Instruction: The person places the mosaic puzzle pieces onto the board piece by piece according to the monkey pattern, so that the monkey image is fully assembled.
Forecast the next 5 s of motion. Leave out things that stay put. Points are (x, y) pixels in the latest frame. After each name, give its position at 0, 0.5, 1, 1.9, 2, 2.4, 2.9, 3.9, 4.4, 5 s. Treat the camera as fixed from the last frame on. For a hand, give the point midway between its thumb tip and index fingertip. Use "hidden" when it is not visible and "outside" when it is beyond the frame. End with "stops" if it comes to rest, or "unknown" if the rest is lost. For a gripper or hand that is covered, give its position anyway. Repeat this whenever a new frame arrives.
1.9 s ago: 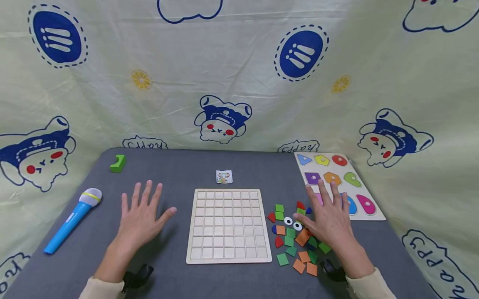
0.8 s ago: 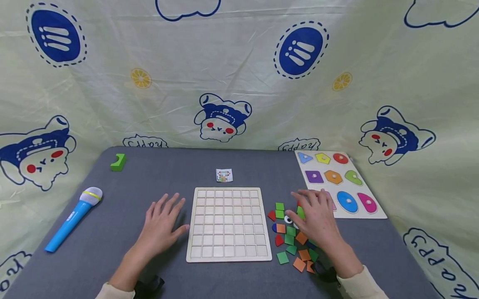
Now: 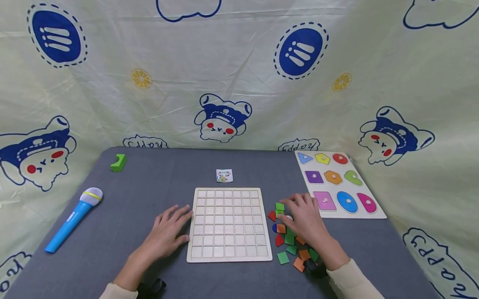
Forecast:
right hand: (287, 209) (289, 208) (285, 210) (282, 214) (281, 215) (280, 216) (278, 215) (281, 218) (282, 220) (279, 218)

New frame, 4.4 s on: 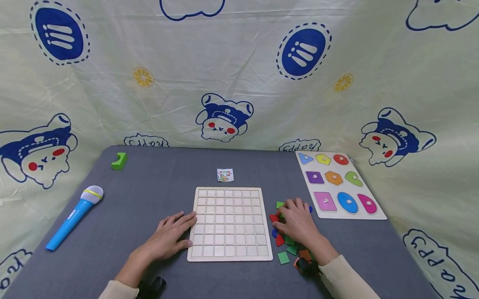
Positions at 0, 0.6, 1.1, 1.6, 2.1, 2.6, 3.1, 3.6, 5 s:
red quarter-circle tile: (273, 218) (271, 218) (271, 216) (249, 209) (221, 205) (211, 201) stops
right hand: (283, 220) (279, 218) (282, 216) (260, 208) (233, 205) (223, 199) (222, 200) (222, 201) (289, 211)

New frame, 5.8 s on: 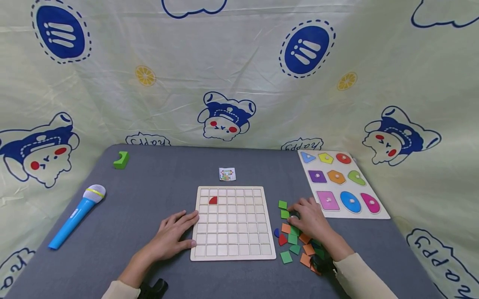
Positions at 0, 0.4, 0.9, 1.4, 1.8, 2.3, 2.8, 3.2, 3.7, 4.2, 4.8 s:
light green square tile: (284, 214) (282, 213) (255, 205) (229, 202) (224, 199) stops
right hand: (295, 213) (293, 213) (265, 205) (241, 200) (236, 198) (233, 199) (242, 198) (273, 197) (291, 203) stops

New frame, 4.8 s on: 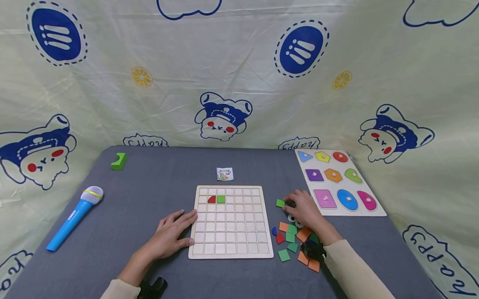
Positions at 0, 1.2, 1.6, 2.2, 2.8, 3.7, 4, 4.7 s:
light green square tile: (281, 203) (241, 200) (233, 199) stops
right hand: (291, 203) (252, 199) (245, 196) (242, 197) (247, 198) (303, 206) (309, 209) (310, 210)

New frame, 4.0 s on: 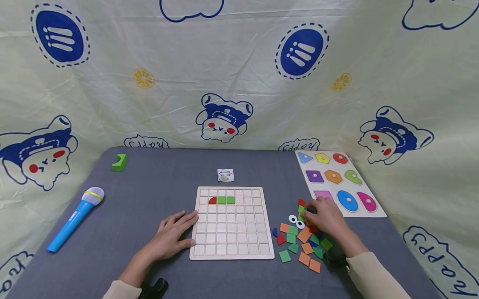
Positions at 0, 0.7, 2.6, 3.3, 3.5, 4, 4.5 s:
light green square tile: (302, 209) (301, 209) (288, 205) (247, 201) (243, 200) (240, 200) (239, 200)
right hand: (310, 210) (310, 211) (296, 205) (258, 200) (253, 199) stops

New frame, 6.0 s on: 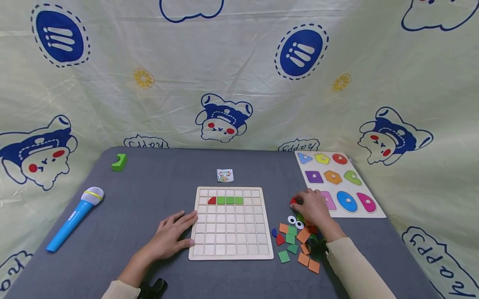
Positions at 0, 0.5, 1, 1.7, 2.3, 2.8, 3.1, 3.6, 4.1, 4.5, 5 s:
red quarter-circle tile: (293, 201) (289, 200) (263, 200) (248, 199) stops
right hand: (300, 201) (294, 201) (269, 200) (254, 199) (254, 200) (269, 199) (277, 212) (281, 230) (283, 233) (283, 233) (277, 227)

